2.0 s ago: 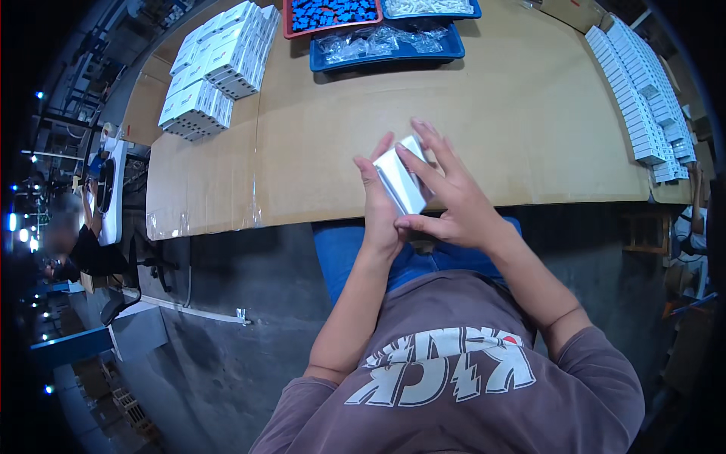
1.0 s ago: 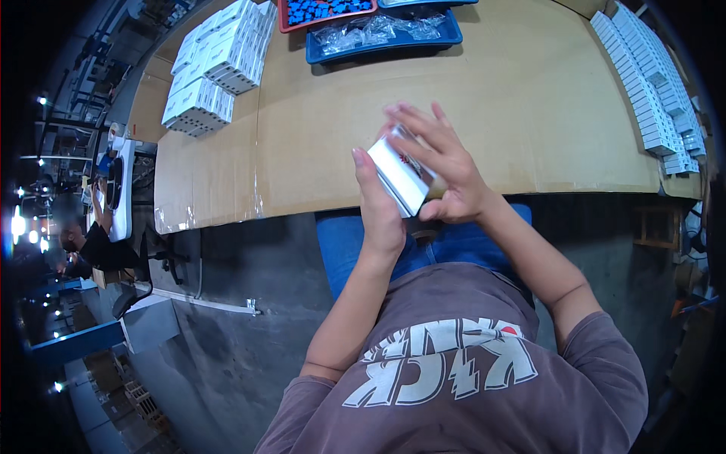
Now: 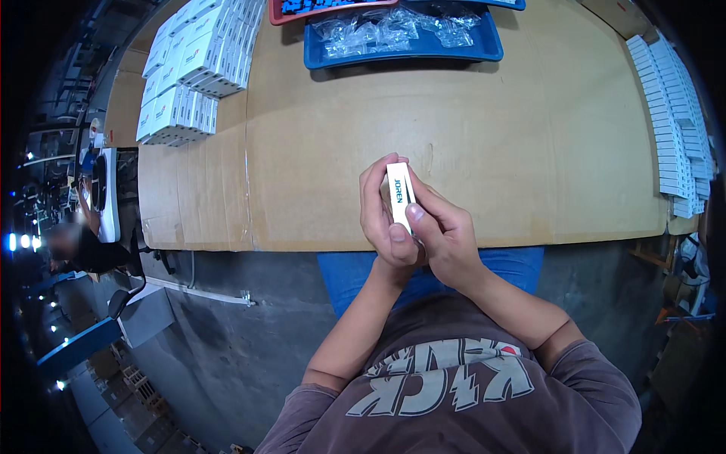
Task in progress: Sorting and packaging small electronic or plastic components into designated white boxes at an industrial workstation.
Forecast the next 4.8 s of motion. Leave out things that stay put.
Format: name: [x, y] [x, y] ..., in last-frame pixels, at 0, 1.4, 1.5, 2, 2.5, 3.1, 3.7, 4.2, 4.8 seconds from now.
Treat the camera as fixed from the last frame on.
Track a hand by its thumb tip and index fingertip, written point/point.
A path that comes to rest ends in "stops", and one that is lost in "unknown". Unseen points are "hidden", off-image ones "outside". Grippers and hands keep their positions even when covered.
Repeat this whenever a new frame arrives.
white square base with patterned interior: [397, 195] [411, 263] [408, 270] [405, 253] [392, 203] [381, 161] [387, 159] [379, 119] [379, 119]
plain white square lid: [408, 192] [436, 261] [433, 267] [432, 256] [417, 208] [462, 145] [456, 166] [444, 128] [444, 128]
left hand: [397, 226]/[384, 159] [384, 214]/[439, 193] [382, 220]/[437, 198] [384, 220]/[412, 184] [395, 220]/[373, 164] [365, 159]/[379, 155] [399, 201]/[390, 168] [396, 174]/[381, 143] [388, 179]/[384, 151]
right hand: [406, 212]/[404, 171] [417, 278]/[426, 212] [414, 283]/[423, 218] [425, 274]/[429, 200] [416, 236]/[420, 184] [482, 134]/[473, 122] [462, 180]/[458, 159] [454, 94]/[457, 74] [435, 55]/[444, 45]

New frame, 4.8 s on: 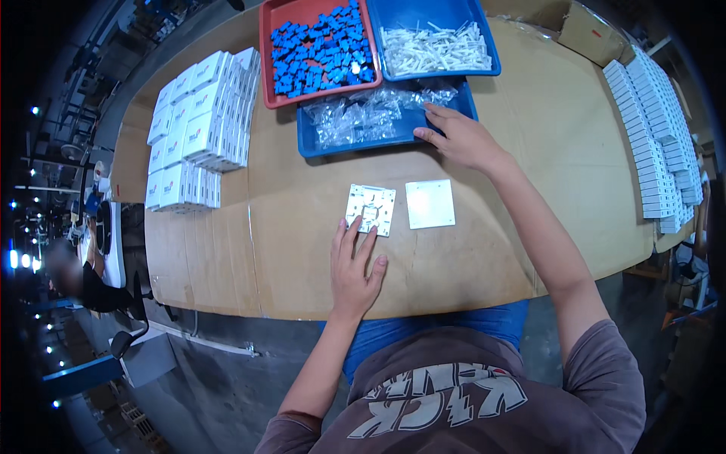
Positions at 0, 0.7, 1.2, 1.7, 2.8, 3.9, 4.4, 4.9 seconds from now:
small clear plastic bag: hidden [401, 178] [382, 183] [393, 179] [399, 185] [398, 193] stops
left hand: [380, 255]/[376, 229] [393, 176]/[398, 168] [360, 175]/[373, 169] [346, 174]/[359, 175] [406, 208]/[401, 199] [389, 187]/[400, 189] [384, 200]/[381, 183] [414, 212]/[400, 175]
right hand: [420, 131]/[429, 116] [410, 172]/[403, 162] [390, 194]/[385, 194] [409, 191]/[411, 198] [409, 190]/[408, 191] [418, 192]/[412, 177] [421, 196]/[421, 194] [416, 191]/[413, 191]

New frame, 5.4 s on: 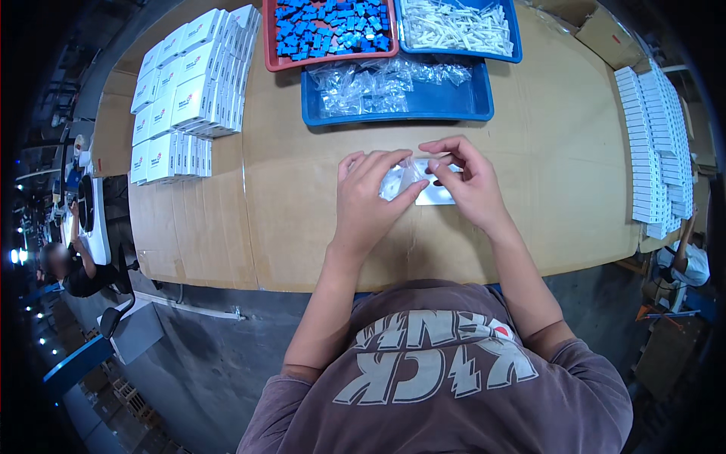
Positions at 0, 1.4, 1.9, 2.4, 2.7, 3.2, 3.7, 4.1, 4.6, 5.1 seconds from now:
small clear plastic bag: [407, 174] [387, 209] [402, 222] [407, 223] [401, 220] [395, 192] [400, 205] [401, 203] [407, 210] [403, 219]
small white plastic stick: hidden hidden [464, 7] [467, 7] outside [431, 149] [407, 189] hidden hidden hidden
left hand: [421, 185]/[409, 158] [381, 200]/[396, 214] [401, 216]/[415, 215] [400, 209]/[419, 218] [394, 206]/[414, 212] [373, 172]/[408, 172] [384, 180]/[411, 183] [385, 179]/[408, 180] [390, 195]/[419, 198] [388, 205]/[416, 207]
right hand: [436, 161]/[434, 156] [488, 16]/[485, 14] [472, 18]/[469, 16] [478, 11]/[480, 11] outside [439, 144]/[436, 137] [412, 185]/[410, 179] [396, 186]/[394, 195] [428, 144]/[420, 151] outside

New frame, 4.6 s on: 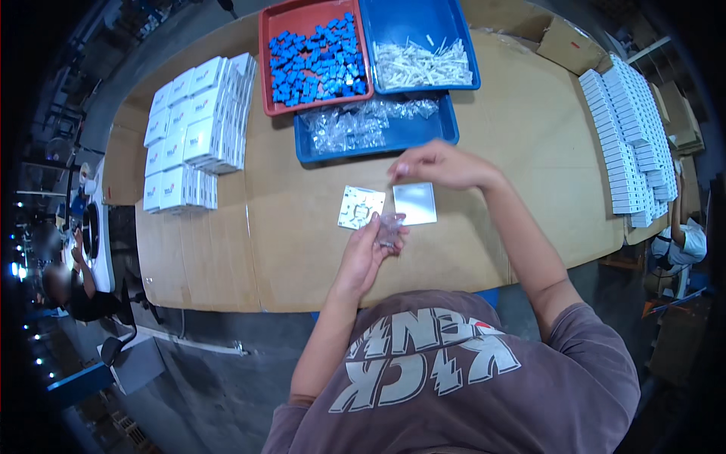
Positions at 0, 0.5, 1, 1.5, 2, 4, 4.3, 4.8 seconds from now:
small white plastic stick: hidden hidden [440, 32] [417, 187] [388, 222] hidden hidden hidden
right hand: [403, 169]/[398, 177] [432, 36]/[428, 28] [443, 31]/[440, 29] [421, 190]/[419, 183] [397, 218]/[391, 211] [436, 51]/[432, 49] [450, 41]/[443, 38] [449, 51]/[443, 50]

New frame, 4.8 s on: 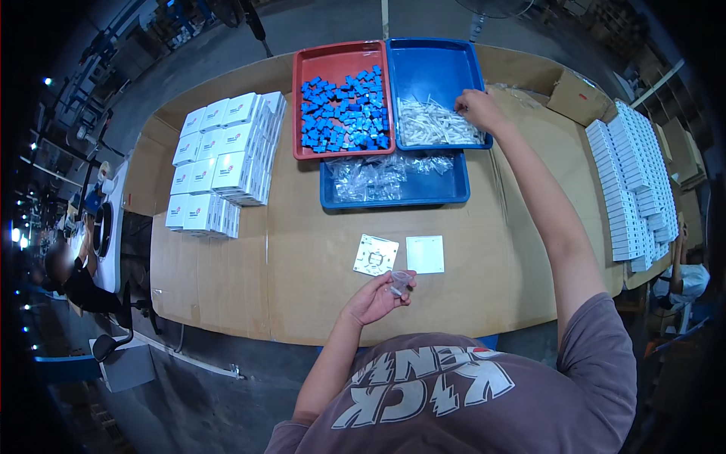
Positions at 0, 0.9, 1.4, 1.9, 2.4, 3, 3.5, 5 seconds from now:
small clear plastic bag: [398, 284] [405, 277] [400, 279] [397, 280] [392, 287] [396, 289] [394, 287] [388, 271]
left hand: [387, 272]/[412, 274] [395, 262]/[417, 265] [391, 264]/[411, 266] [390, 265]/[409, 264] [381, 275]/[404, 280] [388, 277]/[408, 281] [383, 273]/[405, 282] [376, 255]/[395, 256]
right hand: [464, 111]/[459, 110] [422, 266]/[420, 264] [404, 264]/[397, 268] [394, 276]/[394, 281] [424, 193]/[422, 192] [450, 115]/[445, 110] [456, 104]/[450, 95] [385, 262]/[387, 268]

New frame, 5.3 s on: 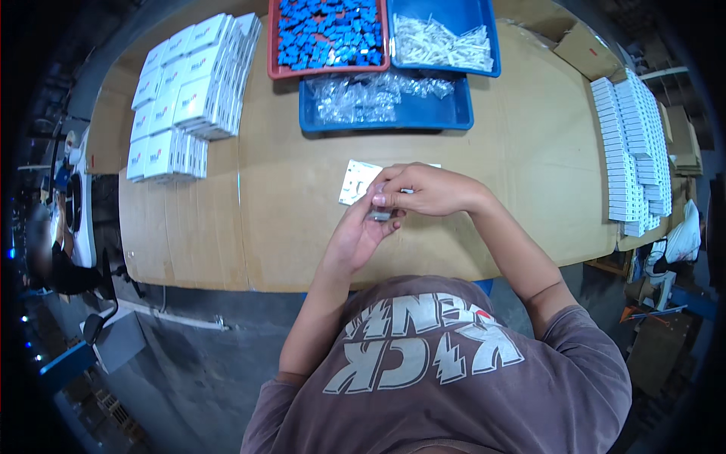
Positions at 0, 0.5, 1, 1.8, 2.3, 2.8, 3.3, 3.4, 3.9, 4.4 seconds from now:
small clear plastic bag: [381, 209] [382, 208] [375, 209] [382, 187] [390, 195] [392, 203] [394, 184] [397, 191] [392, 181] [385, 177]
small white plastic stick: hidden hidden hidden [408, 154] [391, 186] [389, 201] hidden hidden hidden hidden
left hand: [366, 191]/[385, 186] [366, 194]/[392, 192] [358, 201]/[382, 195] [363, 180]/[388, 175] [375, 184]/[393, 183] [377, 189]/[401, 187] [395, 194]/[390, 179] [394, 192]/[389, 179] [379, 182]/[379, 172] [372, 179]/[371, 171]
right hand: [380, 202]/[377, 200] [445, 24]/[440, 20] [415, 9]/[414, 4] [425, 145]/[426, 138] [395, 183]/[392, 181] [405, 196]/[404, 192] [406, 176]/[399, 152] [403, 177]/[395, 150] [406, 174]/[399, 167] [399, 169]/[392, 163]

